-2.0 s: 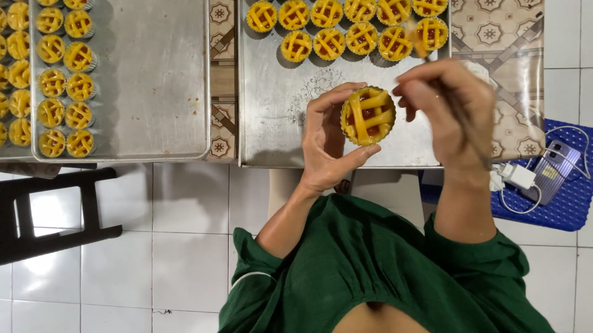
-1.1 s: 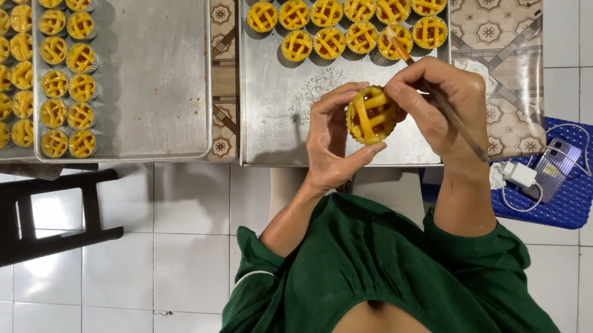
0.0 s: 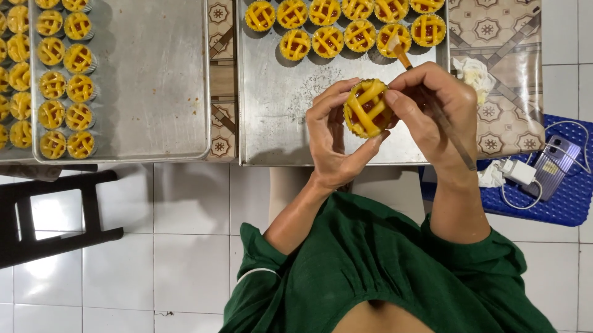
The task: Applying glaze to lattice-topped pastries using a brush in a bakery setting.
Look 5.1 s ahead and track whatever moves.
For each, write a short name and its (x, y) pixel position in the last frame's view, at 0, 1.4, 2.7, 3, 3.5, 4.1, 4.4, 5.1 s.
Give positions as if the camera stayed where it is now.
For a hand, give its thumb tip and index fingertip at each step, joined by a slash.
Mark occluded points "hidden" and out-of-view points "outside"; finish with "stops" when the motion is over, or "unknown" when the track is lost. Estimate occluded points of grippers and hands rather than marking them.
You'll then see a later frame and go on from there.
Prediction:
long wooden-handled brush: (430, 102) (474, 87) (464, 129) (448, 131) (459, 135) (470, 82) (463, 67) (416, 106)
lattice-topped jam tart: (369, 108) (349, 98) (345, 98) (344, 99) (340, 97) (359, 100) (366, 124) (367, 128)
left hand: (376, 134)/(342, 96) (368, 123)/(321, 94) (370, 122)/(317, 94) (367, 119)/(315, 98) (363, 120)/(311, 96) (355, 127)/(351, 76) (343, 125)/(366, 102) (345, 115)/(364, 113)
right hand: (387, 92)/(390, 93) (441, 75)/(447, 80) (415, 107)/(422, 112) (379, 111)/(382, 111) (400, 116)/(403, 122) (442, 84)/(442, 70) (436, 62)/(433, 68) (372, 103)/(370, 95)

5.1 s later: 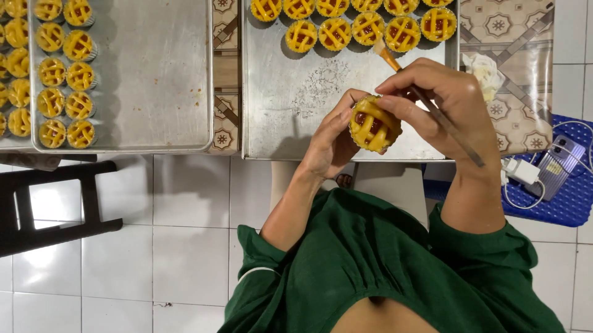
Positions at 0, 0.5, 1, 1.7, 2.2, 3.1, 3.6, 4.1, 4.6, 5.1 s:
long wooden-handled brush: (426, 102) (428, 106) (434, 101) (505, 64) (462, 93) (493, 70) (490, 86) (482, 106) (480, 92) (477, 92)
lattice-topped jam tart: (375, 124) (377, 125) (376, 123) (371, 108) (376, 104) (373, 107) (369, 99) (364, 95) (358, 93) (350, 94)
left hand: (353, 110)/(372, 108) (356, 110)/(375, 106) (356, 109)/(373, 106) (350, 113)/(357, 89) (356, 121)/(357, 88) (350, 124)/(354, 90) (360, 129)/(359, 73) (361, 127)/(348, 75) (363, 125)/(347, 62) (362, 122)/(335, 69)
right hand: (381, 97)/(379, 90) (381, 95)/(381, 93) (384, 92)/(382, 94) (490, 49)/(488, 57) (413, 84)/(414, 100) (462, 54)/(470, 66) (446, 70)/(453, 79) (444, 91)/(444, 96) (440, 76)/(444, 85) (442, 80)/(449, 87)

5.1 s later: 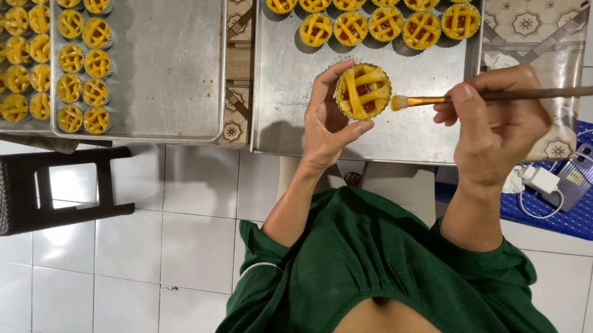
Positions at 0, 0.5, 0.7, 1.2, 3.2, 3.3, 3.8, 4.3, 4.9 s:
long wooden-handled brush: (497, 95) (509, 89) (515, 95) (537, 111) (511, 110) (506, 121) (525, 103) (518, 72) (493, 46)
lattice-topped jam tart: (362, 92) (318, 82) (288, 72) (286, 46) (284, 28) stops
lattice-topped jam tart: (96, 120) (96, 120) (96, 120) (96, 120) (96, 120) (96, 120) (139, 111) (227, 79) (355, 78)
left hand: (373, 122)/(349, 65) (331, 104)/(302, 64) (303, 84)/(276, 58) (300, 59)/(275, 35) (113, 127)/(77, 88) (119, 128)/(79, 87) (163, 114)/(110, 92) (262, 87)/(194, 48) (365, 113)/(339, 48)
right hand: (460, 82)/(467, 89) (483, 74)/(492, 78) (499, 79)/(499, 83) (527, 98)/(526, 100) (502, 93)/(495, 93) (493, 96)/(497, 82) (513, 84)/(505, 70) (489, 65)/(505, 60) (461, 47)/(462, 46)

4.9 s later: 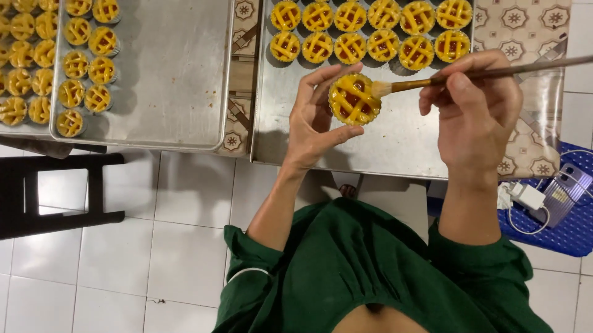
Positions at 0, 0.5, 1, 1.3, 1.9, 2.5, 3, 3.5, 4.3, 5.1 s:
long wooden-handled brush: (482, 74) (480, 54) (491, 58) (486, 63) (495, 75) (498, 88) (496, 100) (448, 110) (443, 110) (470, 107)
lattice-topped jam tart: (355, 99) (372, 112) (376, 120) (376, 121) (376, 119) (372, 117) (377, 116) (385, 118) stops
left hand: (362, 131)/(339, 69) (370, 144)/(361, 83) (369, 151)/(367, 89) (367, 151)/(368, 89) (375, 149)/(364, 89) (374, 147)/(358, 88) (377, 147)/(361, 87) (394, 148)/(366, 96) (403, 151)/(375, 99) (403, 150)/(370, 97)
right hand: (452, 74)/(453, 72) (434, 62)/(434, 64) (452, 59)/(453, 62) (448, 70)/(446, 70) (474, 68)/(475, 70) (480, 83)/(479, 82) (470, 96)/(469, 87) (412, 99)/(412, 90) (408, 96)/(410, 93) (440, 87)/(430, 82)

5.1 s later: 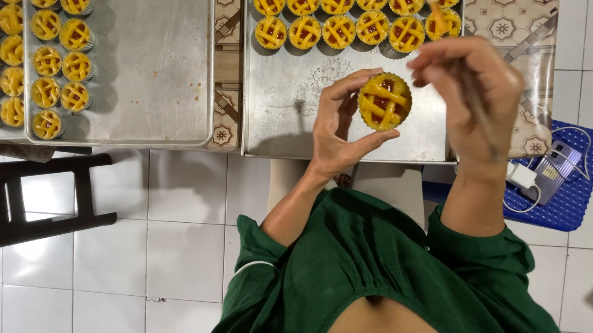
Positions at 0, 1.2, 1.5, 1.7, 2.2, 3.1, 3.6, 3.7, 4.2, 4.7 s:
long wooden-handled brush: (466, 85) (487, 87) (491, 93) (488, 94) (450, 101) (478, 104) (479, 106) (472, 112) (472, 120) (451, 139)
lattice-topped jam tart: (385, 101) (358, 92) (357, 91) (356, 91) (360, 91) (359, 91) (358, 93) (359, 91) (352, 93) (342, 91)
left hand: (397, 134)/(362, 80) (374, 124)/(332, 75) (374, 123)/(329, 73) (374, 122)/(328, 74) (377, 123)/(332, 73) (376, 123)/(330, 75) (376, 124)/(330, 76) (376, 122)/(331, 76) (365, 119)/(321, 87) (375, 112)/(310, 98)
right hand: (434, 66)/(424, 61) (444, 83)/(446, 80) (451, 88)/(452, 85) (449, 89)/(450, 83) (396, 92)/(400, 90) (440, 98)/(440, 95) (444, 100)/(443, 94) (437, 104)/(439, 100) (432, 110)/(433, 109) (393, 120)/(396, 123)

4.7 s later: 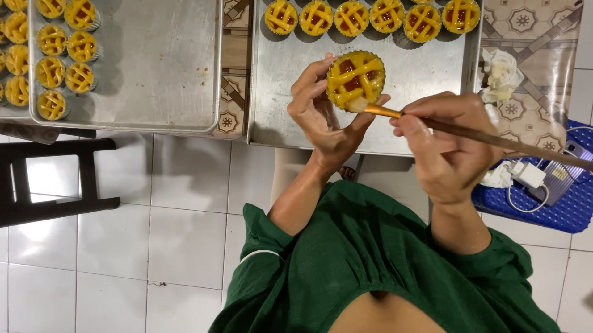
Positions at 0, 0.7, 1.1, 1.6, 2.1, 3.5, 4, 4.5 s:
long wooden-handled brush: (468, 134) (509, 102) (522, 77) (501, 65) (442, 97) (441, 93) (469, 74) (460, 84)
lattice-topped jam tart: (356, 80) (366, 86) (381, 88) (383, 112) (388, 118) (393, 120) (393, 115) (392, 108)
left hand: (388, 104)/(322, 86) (393, 111)/(333, 83) (386, 125)/(361, 59) (359, 126)/(378, 84) (365, 121)/(381, 95) (370, 115)/(386, 97) (371, 123)/(383, 94) (375, 125)/(380, 84)
right hand: (407, 112)/(411, 115) (475, 83)/(474, 85) (493, 63)/(499, 60) (458, 62)/(460, 60) (397, 90)/(398, 80) (390, 84)/(395, 82) (423, 63)/(416, 58) (407, 79)/(412, 73)

